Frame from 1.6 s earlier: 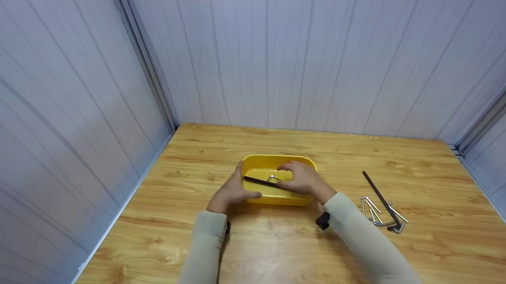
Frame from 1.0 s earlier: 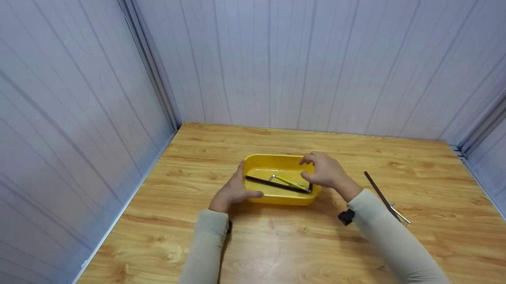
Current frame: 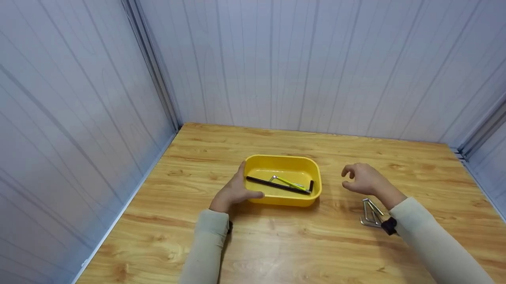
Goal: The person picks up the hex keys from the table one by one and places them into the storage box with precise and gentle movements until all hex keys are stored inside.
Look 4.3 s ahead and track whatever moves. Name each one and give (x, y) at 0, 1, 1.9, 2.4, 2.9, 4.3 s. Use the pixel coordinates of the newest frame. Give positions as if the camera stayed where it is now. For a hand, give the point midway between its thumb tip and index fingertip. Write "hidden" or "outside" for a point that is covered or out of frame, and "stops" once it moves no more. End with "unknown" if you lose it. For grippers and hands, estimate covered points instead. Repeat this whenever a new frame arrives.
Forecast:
small silver hex key: (376, 207) (376, 207) (374, 207) (372, 204) (371, 203) (359, 189)
right hand: (341, 179) (360, 194) (365, 196) (365, 197) (366, 196) (354, 185)

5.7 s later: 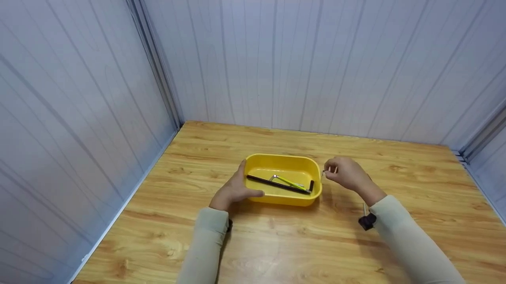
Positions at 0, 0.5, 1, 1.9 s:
small silver hex key: (327, 173) (314, 171) (302, 174) (283, 183)
right hand: (323, 171) (310, 170) (298, 173) (280, 180)

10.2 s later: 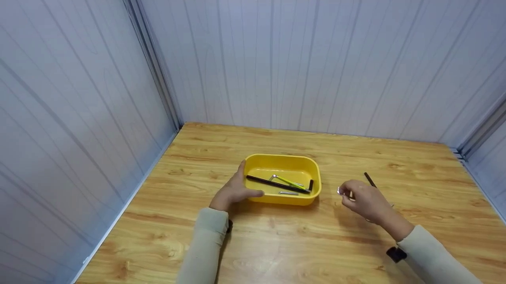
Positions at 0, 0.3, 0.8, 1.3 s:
small silver hex key: (347, 196) (340, 193) (326, 187) (308, 181)
right hand: (340, 195) (333, 192) (320, 186) (303, 181)

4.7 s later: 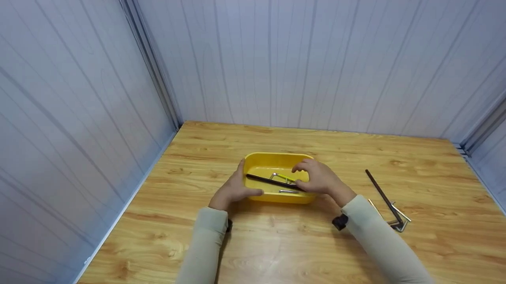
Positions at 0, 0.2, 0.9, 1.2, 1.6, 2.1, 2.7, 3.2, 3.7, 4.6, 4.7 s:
small silver hex key: (366, 209) (366, 209) (366, 209) (366, 209) (366, 209) (366, 209) (361, 207) (356, 208) stops
right hand: (292, 176) (301, 172) (330, 181) (343, 186) (352, 194) (357, 202) (354, 207) stops

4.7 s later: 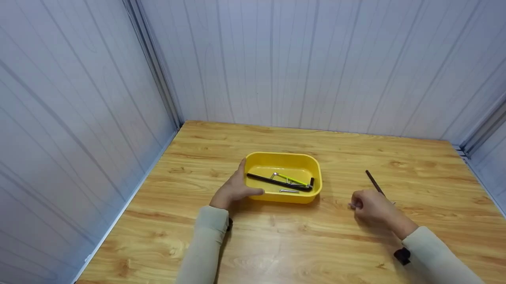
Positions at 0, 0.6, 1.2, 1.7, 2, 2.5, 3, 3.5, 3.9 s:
small silver hex key: (354, 206) (352, 196) (344, 187) (331, 179) (324, 176) (308, 173) (297, 173) (291, 176) (290, 179)
right hand: (354, 206) (349, 197) (342, 186) (329, 180) (321, 177) (305, 174) (294, 173) (288, 175) (287, 177)

